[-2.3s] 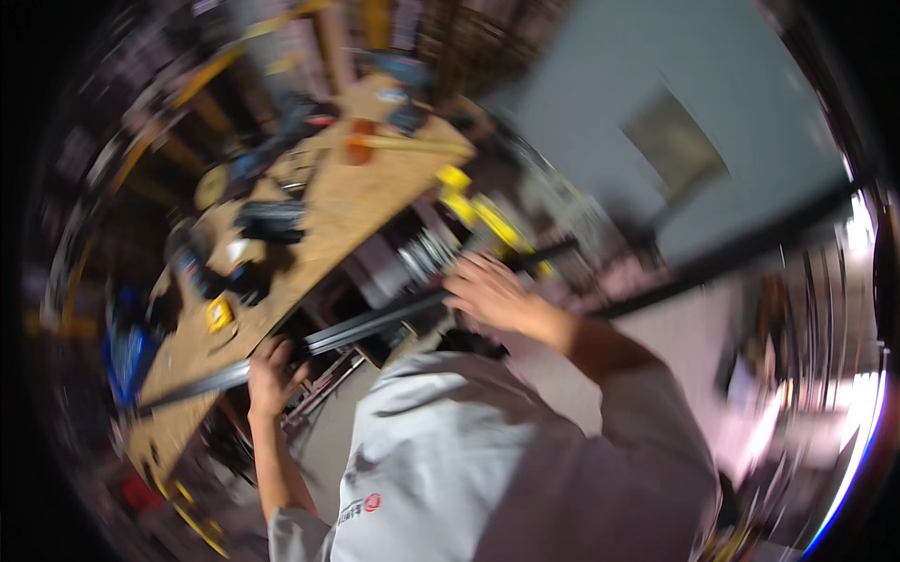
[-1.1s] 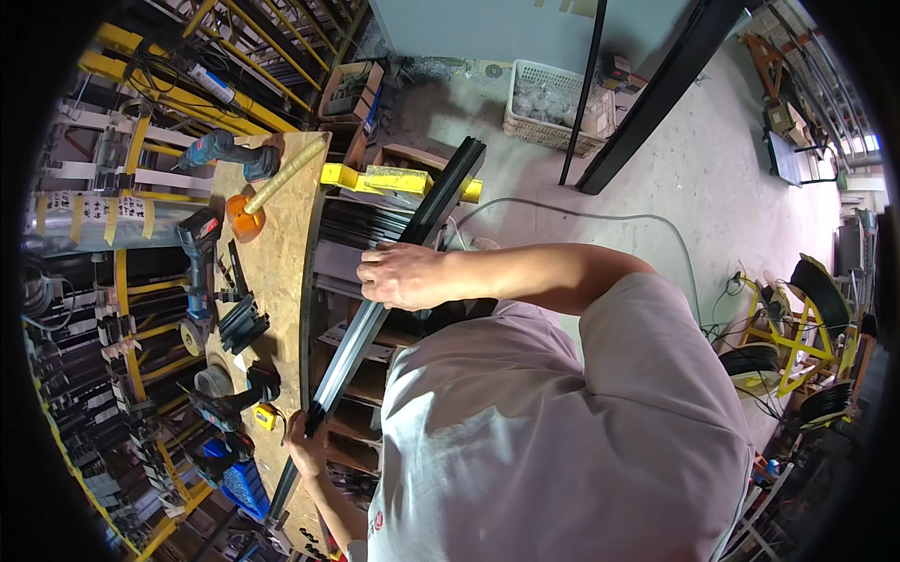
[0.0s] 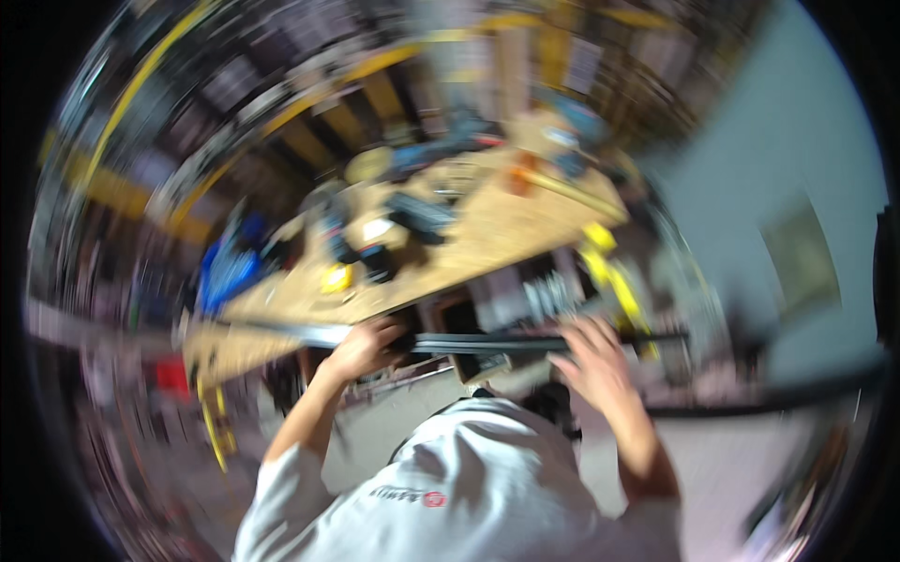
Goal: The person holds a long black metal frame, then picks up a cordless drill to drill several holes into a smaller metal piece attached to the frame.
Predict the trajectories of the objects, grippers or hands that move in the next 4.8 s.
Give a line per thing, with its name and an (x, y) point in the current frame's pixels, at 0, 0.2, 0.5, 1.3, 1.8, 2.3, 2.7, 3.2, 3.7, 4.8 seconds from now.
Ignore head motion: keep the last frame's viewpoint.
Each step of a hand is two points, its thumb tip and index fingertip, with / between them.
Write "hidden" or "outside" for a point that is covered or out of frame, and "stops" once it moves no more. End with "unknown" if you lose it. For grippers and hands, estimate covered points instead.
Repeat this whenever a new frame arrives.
long black metal frame profile: (450, 343) (431, 332) (391, 323) (428, 312) (452, 319) (460, 323) (460, 325) (456, 346) (442, 349) (442, 349)
left hand: (398, 356)/(402, 331) (409, 367)/(404, 335) (391, 395)/(380, 367) (286, 340)/(279, 322) (290, 331)/(292, 328) (292, 334)/(294, 332) (290, 331)/(292, 332) (242, 291)/(239, 288) (252, 272)/(251, 271) (192, 290)/(192, 284)
right hand: (557, 360)/(564, 329) (541, 369)/(568, 325) (459, 363)/(461, 326) (360, 349)/(347, 328) (361, 351)/(352, 330) (364, 345)/(358, 329) (367, 347)/(362, 331) (356, 337)/(354, 317) (336, 305)/(342, 303) (511, 260)/(516, 259)

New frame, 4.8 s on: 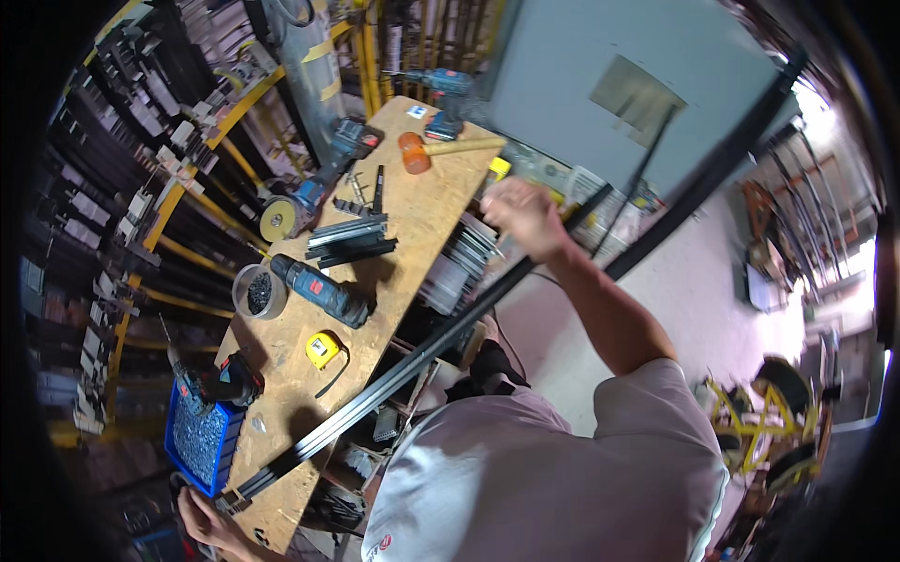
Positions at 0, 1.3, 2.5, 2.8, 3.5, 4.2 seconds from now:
long black metal frame profile: (422, 355) (426, 352) (431, 383) (433, 386) (437, 383) (421, 375)
blue cordless drill: (446, 96) (685, 175) (611, 220) (605, 216) (604, 210) (617, 220)
left hand: (191, 491)/(184, 485) (581, 234)/(576, 220) stops
right hand: (479, 204)/(480, 202) (673, 182)/(675, 171) (622, 215)/(614, 195) (618, 215)/(608, 192) (617, 209)/(606, 188) (629, 218)/(622, 199)

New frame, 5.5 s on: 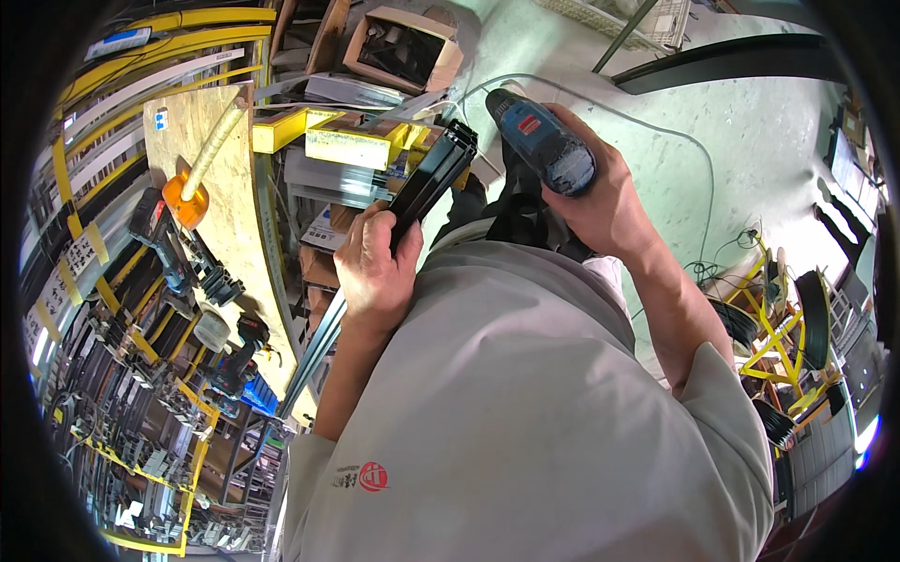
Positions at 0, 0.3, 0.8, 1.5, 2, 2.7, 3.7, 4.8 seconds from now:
blue cordless drill: (543, 142) (543, 145) (543, 146) (537, 151) (538, 151) (534, 153) (505, 113) (587, 267)
right hand: (545, 181)/(547, 109) (551, 184)/(546, 111) (549, 187)/(548, 114) (549, 195)/(537, 117) (551, 195)/(539, 116) (548, 196)/(534, 117) (516, 151)/(502, 79) (580, 297)/(602, 198)

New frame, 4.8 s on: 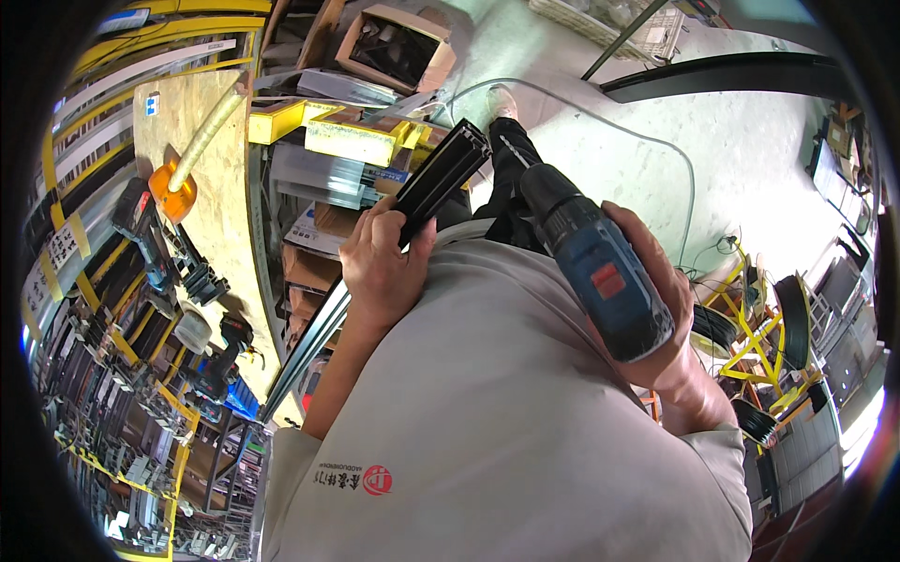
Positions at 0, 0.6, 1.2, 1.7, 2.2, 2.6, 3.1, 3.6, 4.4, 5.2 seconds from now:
long black metal frame profile: (345, 292) (344, 293) (345, 291) (344, 286) (344, 281) (347, 267) (352, 258) (351, 260) (347, 271) (303, 353)
blue cordless drill: (598, 267) (587, 279) (571, 320) (558, 315) (544, 319) (520, 326) (511, 332) (505, 331) (505, 325) (562, 400)
left hand: (429, 221)/(400, 218) (430, 222)/(399, 216) (437, 219)/(404, 214) (438, 217)/(406, 216) (441, 217)/(409, 215) (447, 221)/(411, 221) (446, 224)/(410, 223) (446, 225)/(408, 225) (444, 225)/(413, 220) (425, 282)/(410, 246)
right hand: (589, 295)/(615, 202) (576, 302)/(597, 208) (566, 343)/(583, 243) (555, 344)/(564, 234) (543, 352)/(547, 235) (533, 363)/(518, 237) (532, 370)/(514, 243) (529, 372)/(506, 237) (549, 355)/(511, 232) (564, 403)/(554, 363)

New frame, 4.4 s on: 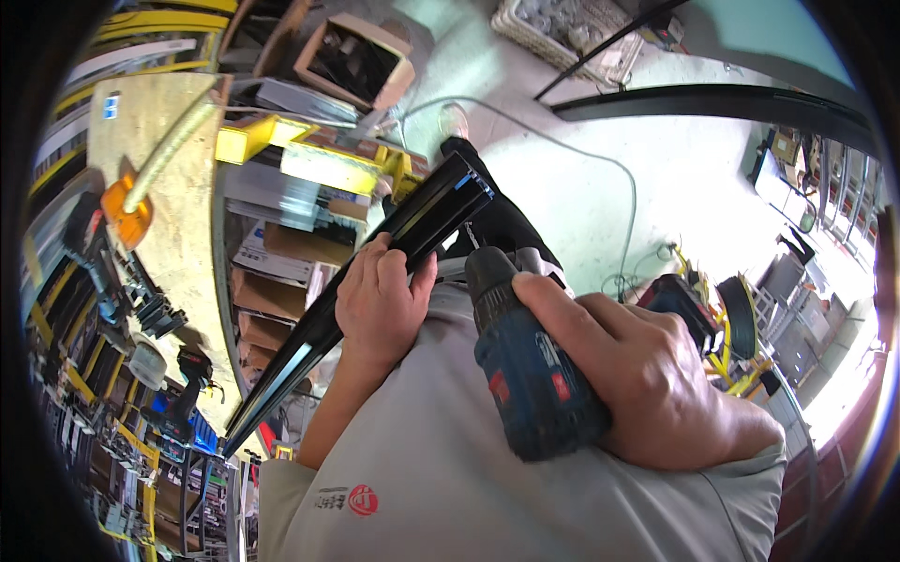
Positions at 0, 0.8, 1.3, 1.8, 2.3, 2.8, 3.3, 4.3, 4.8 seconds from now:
long black metal frame profile: (330, 309) (286, 398) (318, 270) (318, 270) (318, 270) (318, 270) (321, 335) (323, 322) (330, 319)
thin black metal strip: hidden (301, 418) (246, 433) (246, 370) (237, 335) (240, 336) (263, 281) stops
blue cordless drill: (532, 362) (575, 418) (572, 361) (662, 410) (619, 345) (624, 294) (544, 163) (585, 204) (594, 345)
left hand: (427, 257)/(400, 255) (424, 320)/(412, 287) (410, 290)/(391, 266) (364, 290)/(357, 272) (296, 210)/(286, 203) (303, 202)/(294, 184) (411, 256)/(372, 212) (413, 257)/(377, 240) (433, 254)/(385, 247)
right hand: (566, 382)/(538, 280) (571, 419)/(578, 390) (542, 348)/(544, 297) (593, 418)/(652, 356) (594, 372)/(637, 303) (602, 335)/(631, 255) (537, 204)/(551, 125) (575, 247)/(588, 152) (582, 369)/(595, 279)

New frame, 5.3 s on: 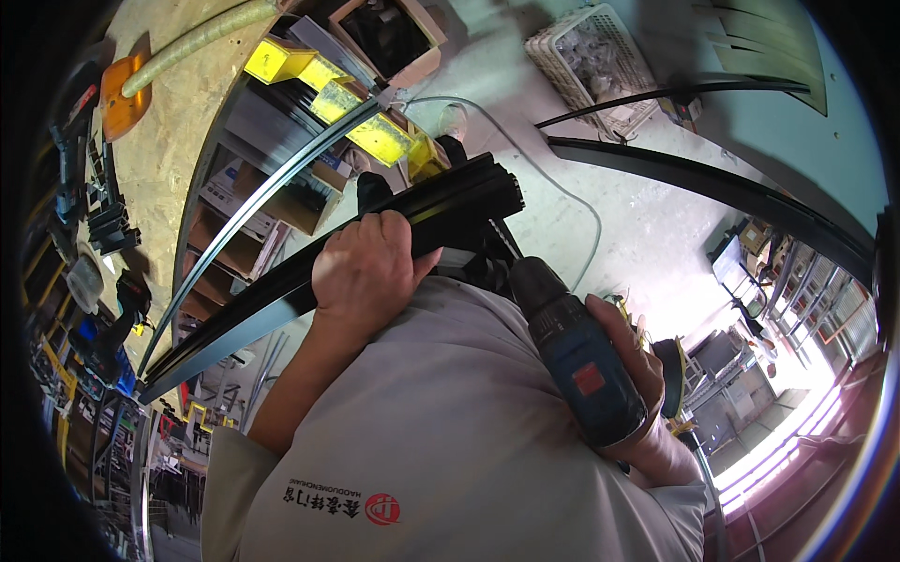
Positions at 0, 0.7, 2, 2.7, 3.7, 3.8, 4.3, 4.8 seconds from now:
blue cordless drill: (579, 358) (568, 366) (551, 375) (549, 372) (536, 353) (532, 359) (546, 345) (591, 344)
right hand: (560, 380)/(596, 295) (554, 389)/(583, 290) (550, 406)/(562, 297) (548, 403)/(555, 294) (547, 377)/(549, 283) (548, 377)/(547, 290) (551, 370)/(562, 268) (573, 366)/(609, 277)

